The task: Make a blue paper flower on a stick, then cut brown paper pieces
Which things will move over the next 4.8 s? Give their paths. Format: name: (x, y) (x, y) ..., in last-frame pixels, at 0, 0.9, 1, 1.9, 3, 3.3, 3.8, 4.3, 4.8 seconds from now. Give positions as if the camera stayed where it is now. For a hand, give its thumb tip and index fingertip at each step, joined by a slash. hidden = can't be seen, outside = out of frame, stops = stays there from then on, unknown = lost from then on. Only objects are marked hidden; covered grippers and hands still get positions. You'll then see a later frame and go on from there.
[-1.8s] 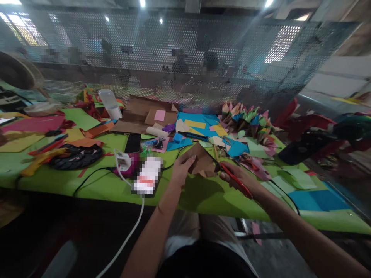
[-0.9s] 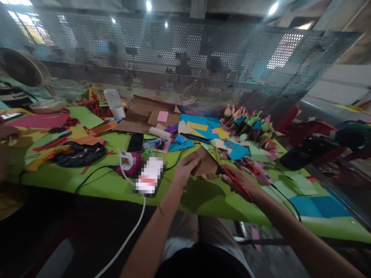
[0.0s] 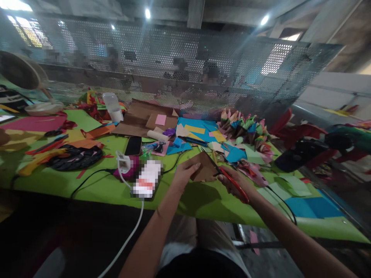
red-handled scissors: (224, 172) (204, 132) (202, 132) (207, 136) stops
brown paper piece: (201, 166) (193, 161) (194, 161) (203, 162) (203, 167) (201, 161) (202, 163) stops
left hand: (203, 164)/(200, 162) (189, 158)/(187, 159) unknown
right hand: (214, 176)/(217, 178) (209, 135)/(207, 130) (208, 134)/(206, 130) (210, 165)/(209, 165) (215, 174)/(207, 161) (209, 172)/(203, 168) (212, 173)/(205, 167) (212, 175)/(206, 164) (204, 173)/(204, 172)

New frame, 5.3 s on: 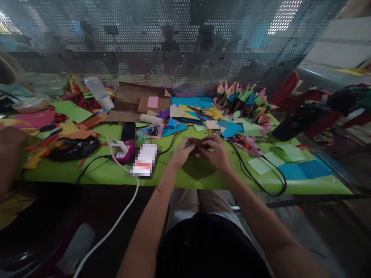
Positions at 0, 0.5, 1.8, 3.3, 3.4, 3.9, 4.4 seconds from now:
brown paper piece: (197, 144) (198, 145) (203, 144) stops
right hand: (199, 148)/(199, 148) (202, 147)/(202, 149) (209, 139)/(210, 141) (211, 138)/(212, 141) (210, 138)/(210, 141) (208, 140)/(208, 141) (208, 140)/(208, 142)

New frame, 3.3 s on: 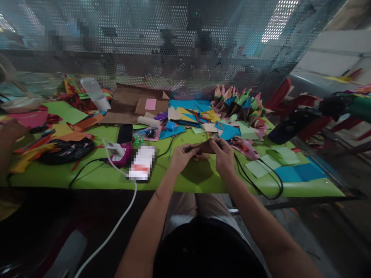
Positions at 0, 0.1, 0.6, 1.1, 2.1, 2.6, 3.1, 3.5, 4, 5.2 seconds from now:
brown paper piece: (203, 148) (203, 147) (202, 147) (203, 147) (202, 141) (204, 142) (197, 139) (200, 147) (198, 142) (200, 142)
left hand: (201, 149)/(201, 148) (200, 149)/(201, 148) (200, 150)/(199, 149) (199, 148)/(197, 149) (193, 144)/(193, 147) (197, 144)/(195, 148) (188, 141)/(188, 145) (198, 145)/(200, 146) (197, 146)/(193, 149) (198, 147)/(195, 148)
right hand: (210, 141)/(210, 145) (209, 142)/(209, 144) (206, 143)/(207, 144) (206, 143)/(207, 145) (213, 140)/(210, 140) (202, 144)/(203, 145) (215, 137)/(217, 137) (207, 148)/(207, 148) (207, 143)/(204, 140) (202, 145)/(206, 149)

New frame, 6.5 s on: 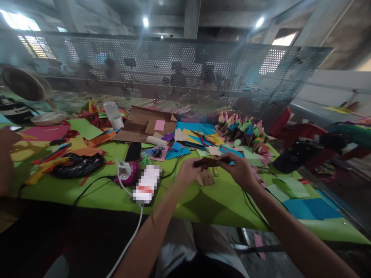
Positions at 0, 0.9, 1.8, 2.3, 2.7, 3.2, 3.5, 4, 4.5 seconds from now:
red-handled scissors: (200, 137) (201, 138) (207, 139) (206, 145) (216, 149) (214, 157) stops
brown paper piece: (208, 162) (192, 149) (198, 151) (200, 157) (189, 149) (189, 149) (190, 150) stops
right hand: (217, 160)/(218, 161) (208, 140)/(205, 135) (198, 146)/(199, 139) (201, 152)/(200, 145) (209, 157)/(206, 151) (209, 164)/(207, 164) (206, 164)/(206, 165) stops

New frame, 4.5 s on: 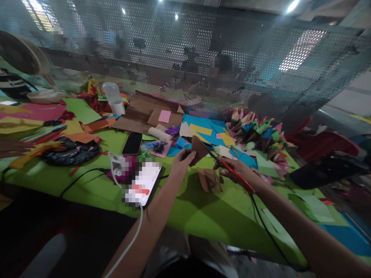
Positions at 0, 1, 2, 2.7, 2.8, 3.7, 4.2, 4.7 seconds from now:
red-handled scissors: (223, 164) (224, 164) (225, 164) (227, 162) (230, 157) (224, 149) (222, 151) hidden
brown paper piece: (199, 151) (202, 154) (203, 158) (203, 160) (203, 158) (207, 160) (200, 157) (196, 156)
left hand: (198, 152)/(194, 155) (203, 155)/(197, 159) (204, 157)/(199, 160) (203, 156)/(199, 161) (202, 155)/(198, 161) (213, 168)/(208, 152) (203, 156)/(200, 154) (199, 155)/(195, 153)
right hand: (215, 171)/(215, 172) (218, 175)/(217, 171) (219, 175)/(220, 172) (219, 172)/(224, 171) (220, 166)/(222, 164) (214, 160)/(214, 151) (208, 163)/(211, 153) unknown

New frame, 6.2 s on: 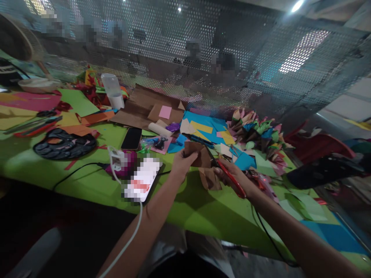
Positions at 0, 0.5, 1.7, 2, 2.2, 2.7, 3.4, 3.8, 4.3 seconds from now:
red-handled scissors: (220, 164) (221, 165) (225, 166) (225, 166) (225, 166) (229, 163) (207, 129) (209, 131) (209, 131)
brown paper piece: (198, 154) (198, 154) (198, 154) (198, 154) (198, 154) (198, 154) (192, 150) (192, 152) (198, 155)
right hand: (211, 171)/(218, 173) (211, 169)/(217, 172) (216, 173)/(215, 171) (217, 173)/(216, 172) (217, 173)/(217, 173) (218, 167)/(222, 170) (211, 132)/(209, 128) (201, 144)/(202, 151) (213, 155)/(214, 156)

